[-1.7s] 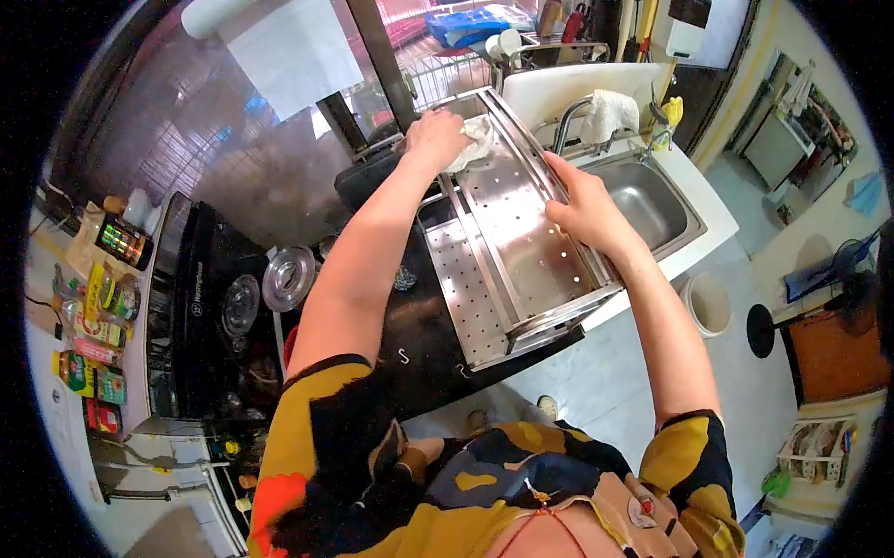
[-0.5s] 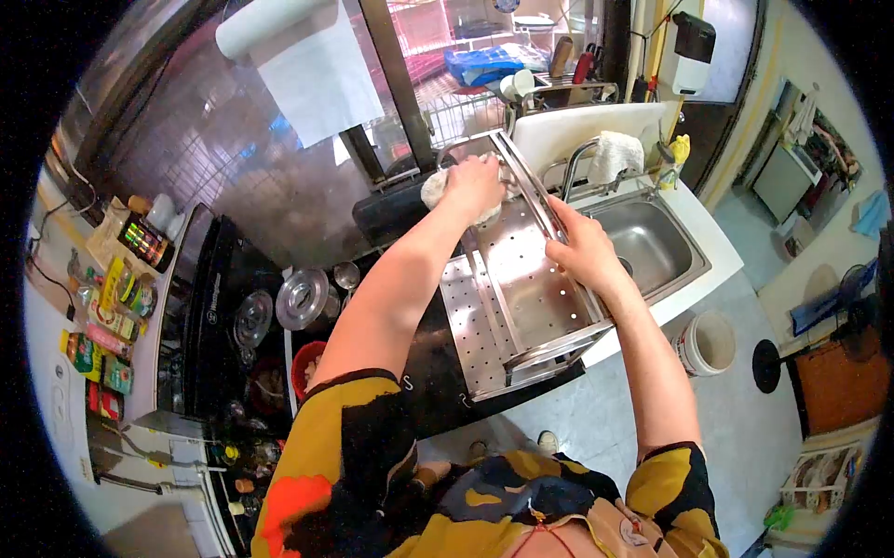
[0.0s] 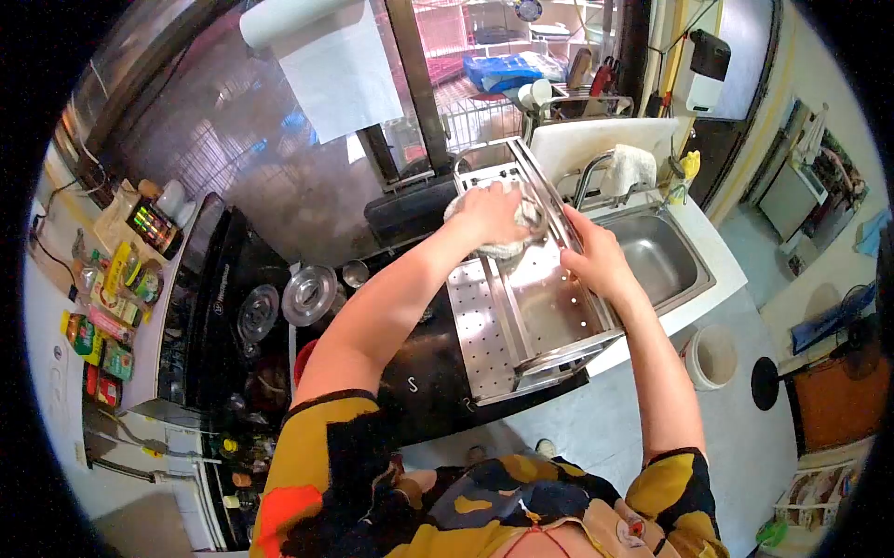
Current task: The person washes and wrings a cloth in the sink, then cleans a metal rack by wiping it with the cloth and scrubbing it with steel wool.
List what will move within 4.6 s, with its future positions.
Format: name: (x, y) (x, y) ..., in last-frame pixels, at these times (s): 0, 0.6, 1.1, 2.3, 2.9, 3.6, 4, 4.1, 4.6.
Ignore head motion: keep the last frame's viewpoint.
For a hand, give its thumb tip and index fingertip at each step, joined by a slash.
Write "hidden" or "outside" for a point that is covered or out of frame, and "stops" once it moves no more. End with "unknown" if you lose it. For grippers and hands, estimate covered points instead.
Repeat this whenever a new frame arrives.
white cloth: (506, 227) (495, 225) (521, 290) (454, 167) (488, 224) (515, 282) (487, 203) (490, 213) (478, 269)
left hand: (522, 232)/(511, 195) (526, 230)/(522, 213) (531, 330)/(569, 327) (455, 128)/(472, 131) (499, 211)/(494, 183) (502, 286)/(505, 249) (487, 190)/(476, 168) (493, 207)/(483, 188) (463, 223)/(474, 219)

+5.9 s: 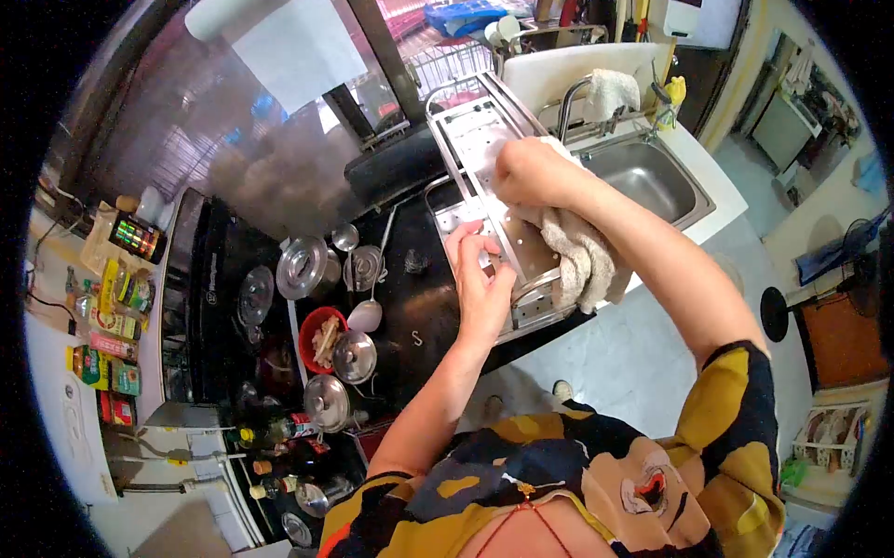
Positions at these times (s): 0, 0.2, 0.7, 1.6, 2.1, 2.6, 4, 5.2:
white cloth: (576, 248) (573, 245) (572, 247) (570, 250) (573, 253) (564, 241) (570, 228) (696, 257)
right hand: (509, 180)/(507, 172) (497, 183)/(500, 179) (506, 218)/(510, 204) (516, 230)/(512, 214) (508, 229)/(506, 211) (488, 184)/(486, 173) (610, 163)/(620, 164) (728, 210)/(702, 202)

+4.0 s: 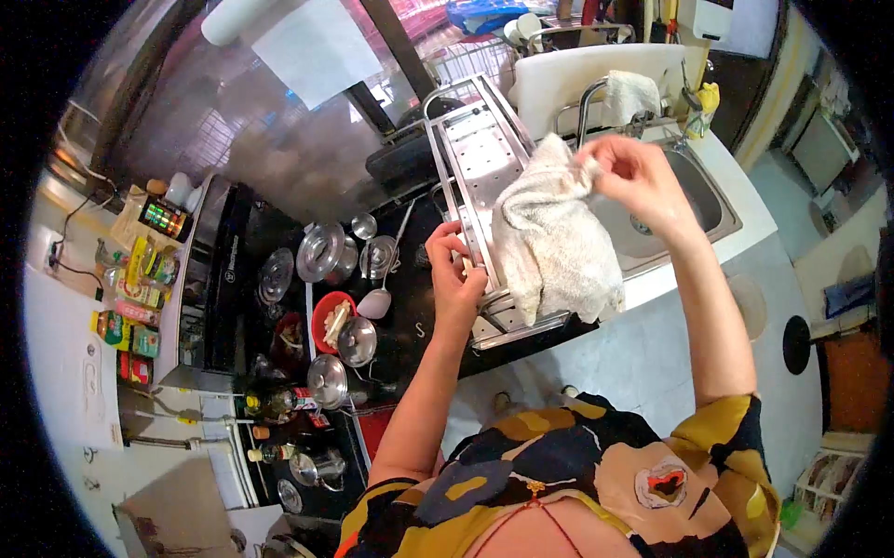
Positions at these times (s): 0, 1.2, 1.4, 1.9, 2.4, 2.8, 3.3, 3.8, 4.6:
white cloth: (556, 240) (697, 281) (679, 299) (601, 315) (588, 288) stops
steel wool ball: (423, 257) (423, 257) (428, 264) (382, 237) (463, 205) (541, 167) (458, 129) (456, 154) (468, 171)
left hand: (480, 272)/(466, 252) (430, 265)/(421, 240) (434, 275)/(435, 257) (400, 241)/(388, 231) (460, 241)/(434, 221) (514, 243)/(490, 200) (455, 185)/(446, 166) (457, 188)/(447, 171) (455, 188)/(453, 168)
right hand: (593, 175)/(606, 176) (732, 234)/(706, 222) (702, 274)/(699, 259) (582, 298)/(587, 276) (601, 184)/(589, 173) (536, 187)/(524, 154) (460, 126)/(459, 124) (468, 160)/(471, 157) (480, 171)/(479, 170)

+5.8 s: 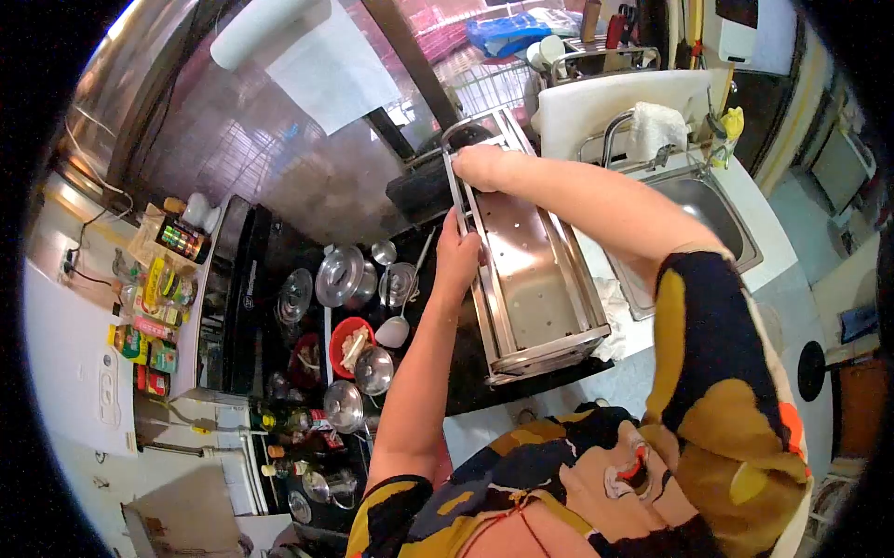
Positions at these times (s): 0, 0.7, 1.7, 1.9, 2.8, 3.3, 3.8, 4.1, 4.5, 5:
steel wool ball: hidden (493, 197) (477, 172) (496, 219) (527, 300) (511, 262) (504, 265) (524, 313) (518, 307) (509, 288)
right hand: (476, 178)/(473, 177) (492, 187)/(489, 185) (487, 173)/(482, 170) (508, 214)/(498, 214) (538, 285)/(519, 294) (512, 249)/(498, 253) (506, 254)/(501, 252) (529, 306)/(519, 308) (529, 308)/(521, 304) (523, 286)/(516, 277)

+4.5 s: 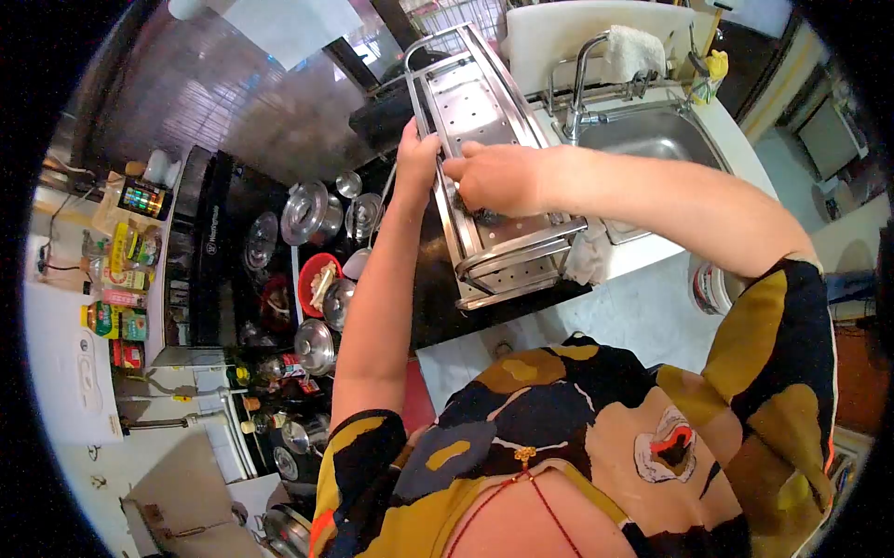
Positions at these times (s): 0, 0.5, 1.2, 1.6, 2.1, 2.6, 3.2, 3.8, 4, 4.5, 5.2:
white cloth: (588, 255) (588, 255) (588, 255) (588, 255) (588, 255) (588, 255) (588, 255) (588, 255) (588, 255) (588, 255) (583, 237)
steel wool ball: (485, 213) (474, 193) (430, 66) (437, 83) (454, 124) (430, 75) (454, 129) (415, 133) (404, 145) (405, 260) (410, 261)
left hand: (438, 136)/(440, 114) (436, 142)/(435, 116) (440, 142)/(431, 116) (441, 141)/(428, 115) (440, 139)/(426, 112) (437, 142)/(434, 114) (439, 138)/(430, 111) (413, 164)/(389, 125) (419, 172)/(388, 137) (411, 266)/(395, 253) (417, 207)/(410, 186)
right hand: (497, 214)/(488, 211) (490, 192)/(482, 184) (448, 88)/(440, 84) (453, 87)/(444, 86) (480, 122)/(465, 130) (443, 81)/(440, 79) (478, 127)/(471, 131) (452, 133)/(417, 117) (447, 134)/(418, 114) (585, 247)/(587, 228) (579, 256)/(571, 246)

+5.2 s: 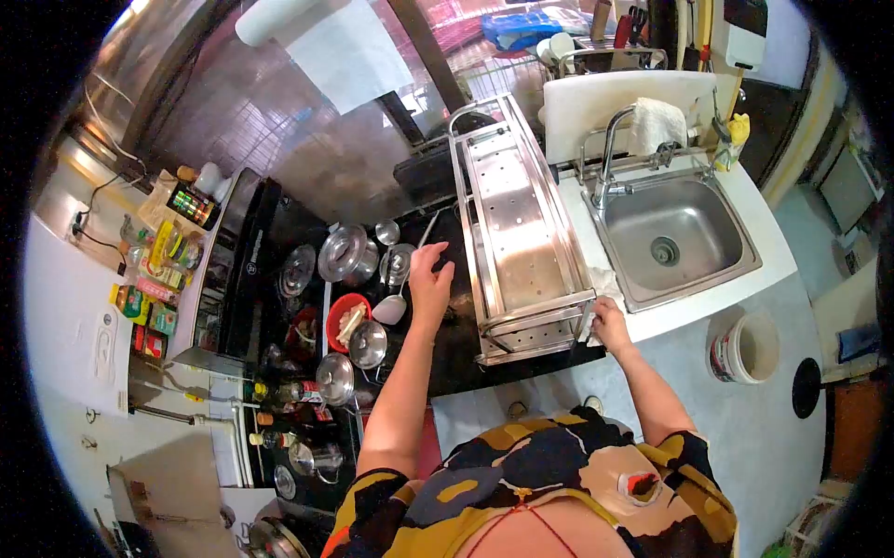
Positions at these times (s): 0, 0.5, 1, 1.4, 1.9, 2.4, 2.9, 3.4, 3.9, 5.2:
white cloth: (599, 304) (596, 333) stops
steel wool ball: (437, 313) (440, 314) (439, 290) (453, 164) (498, 195) (477, 155) (492, 180) (485, 183) (492, 211) (408, 257)
left hand: (449, 265)/(445, 245) (424, 285)/(421, 274) (446, 294)/(439, 283) (448, 180)/(459, 163) (474, 205)/(488, 209) (465, 153)/(475, 156) (484, 183)/(497, 169) (478, 184)/(484, 179) (492, 214)/(494, 207) (422, 256)/(413, 248)
right hand: (596, 322)/(589, 312) (603, 321)/(598, 307) (628, 311)/(622, 292) (544, 241)/(539, 220) (544, 246)/(530, 232) (549, 246)/(532, 235) (553, 246)/(532, 235) (549, 244)/(531, 233) (550, 241)/(531, 231) (622, 272)/(623, 259)

